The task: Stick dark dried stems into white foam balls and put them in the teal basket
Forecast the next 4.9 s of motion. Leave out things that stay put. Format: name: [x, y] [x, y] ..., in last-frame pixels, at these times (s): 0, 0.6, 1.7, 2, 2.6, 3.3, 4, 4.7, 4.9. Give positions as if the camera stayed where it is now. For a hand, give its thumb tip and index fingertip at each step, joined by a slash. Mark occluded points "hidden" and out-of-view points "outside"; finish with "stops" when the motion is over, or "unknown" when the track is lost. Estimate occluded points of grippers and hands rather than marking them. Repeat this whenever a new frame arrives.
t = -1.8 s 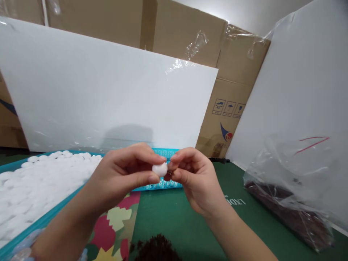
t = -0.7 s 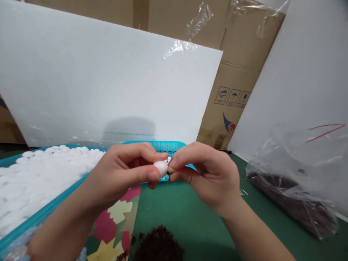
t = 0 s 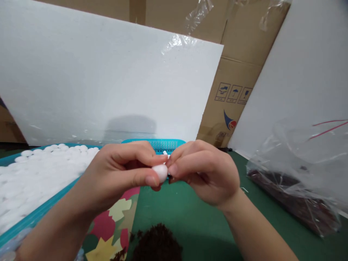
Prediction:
white foam ball: [160, 173] [160, 174] [148, 168] [151, 165] [154, 154] [157, 153] [159, 157] stops
dark dried stem: [169, 176] [167, 178] [157, 170] [160, 165] [161, 160] [157, 162] [163, 165] [159, 166] [159, 167]
left hand: [169, 176]/[169, 178] [163, 179]/[166, 177] [148, 179]/[156, 163] [150, 174]/[153, 164] [153, 160]/[158, 151] [156, 159]/[160, 149] [161, 164]/[164, 153] [162, 164]/[164, 154] [156, 160]/[164, 153]
right hand: [175, 170]/[172, 191] [171, 179]/[169, 194] [157, 166]/[161, 175] [155, 154]/[162, 161] [157, 157]/[159, 160] [166, 168]/[159, 156] [159, 163]/[160, 162] [159, 159]/[156, 174] [159, 159]/[156, 174]

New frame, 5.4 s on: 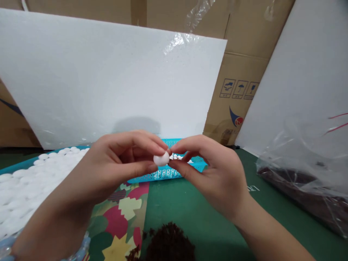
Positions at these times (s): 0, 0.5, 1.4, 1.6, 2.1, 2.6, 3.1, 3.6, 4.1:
white foam ball: [162, 159] [164, 155] [165, 161] [164, 165] [164, 169] [163, 171] [167, 168] [166, 161] [166, 162]
dark dried stem: [170, 154] [173, 158] [176, 164] [175, 169] [175, 172] hidden [178, 162] [177, 162] hidden
left hand: [160, 163]/[164, 158] [164, 163]/[167, 154] [166, 172]/[167, 154] [163, 179]/[166, 161] unknown
right hand: [169, 158]/[169, 159] [174, 158]/[175, 160] [176, 161]/[172, 168] [175, 164]/[169, 168] [177, 164]/[171, 170] unknown

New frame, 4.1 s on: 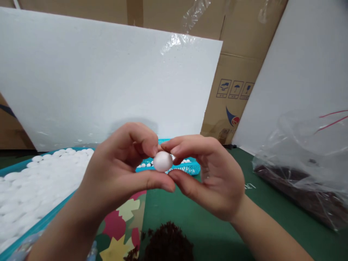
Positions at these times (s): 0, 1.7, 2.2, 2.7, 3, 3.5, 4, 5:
white foam ball: hidden hidden [130, 127] [125, 132] [121, 133] [142, 140] [156, 140] [164, 138]
dark dried stem: hidden hidden hidden hidden [151, 169] [161, 159] [162, 141] [169, 135]
left hand: [179, 187]/[156, 164] [52, 169]/[18, 188] [136, 131]/[130, 128] [129, 131]/[128, 129] [126, 135]/[122, 123] [146, 146]/[147, 135] [156, 142]/[157, 137] [167, 137]/[168, 136]
right hand: [168, 168]/[176, 168] outside unknown

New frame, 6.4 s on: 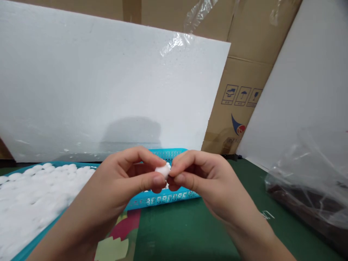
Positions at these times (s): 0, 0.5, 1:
left hand: [166, 177]/[165, 174] [167, 182]/[160, 186] [166, 182]/[155, 189]
right hand: [170, 178]/[174, 176] [171, 174]/[174, 192] [170, 174]/[174, 174]

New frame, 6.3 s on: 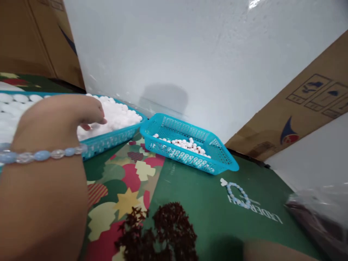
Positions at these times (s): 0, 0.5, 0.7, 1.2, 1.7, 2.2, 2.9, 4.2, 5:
white foam ball: hidden hidden [151, 111] [197, 117] [186, 136] [173, 167] [173, 167] [171, 171] [172, 169]

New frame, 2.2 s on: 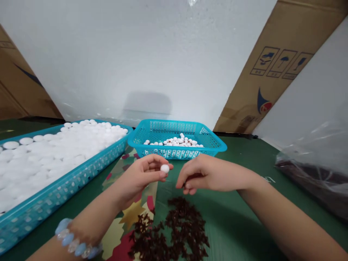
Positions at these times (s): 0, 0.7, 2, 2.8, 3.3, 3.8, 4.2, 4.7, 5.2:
white foam ball: [165, 169] [163, 170] [164, 174] [162, 172] [163, 173] [162, 174] [164, 186] stops
dark dried stem: hidden hidden hidden hidden hidden [184, 182] [179, 193] [173, 193] [174, 193]
left hand: [170, 172]/[167, 167] [164, 172]/[164, 163] [168, 178]/[166, 171] [167, 175]/[163, 163] [166, 175]/[163, 164] [164, 176]/[164, 166] [166, 190]/[166, 176] [170, 195]/[168, 180] [167, 196]/[166, 178]
right hand: [187, 188]/[178, 195] [176, 202]/[169, 206] [175, 229]/[175, 228] [183, 198]/[167, 210] [176, 205]/[177, 202] [184, 183]/[180, 190] [175, 199]/[185, 206] [174, 196]/[182, 191] [178, 195]/[188, 186]

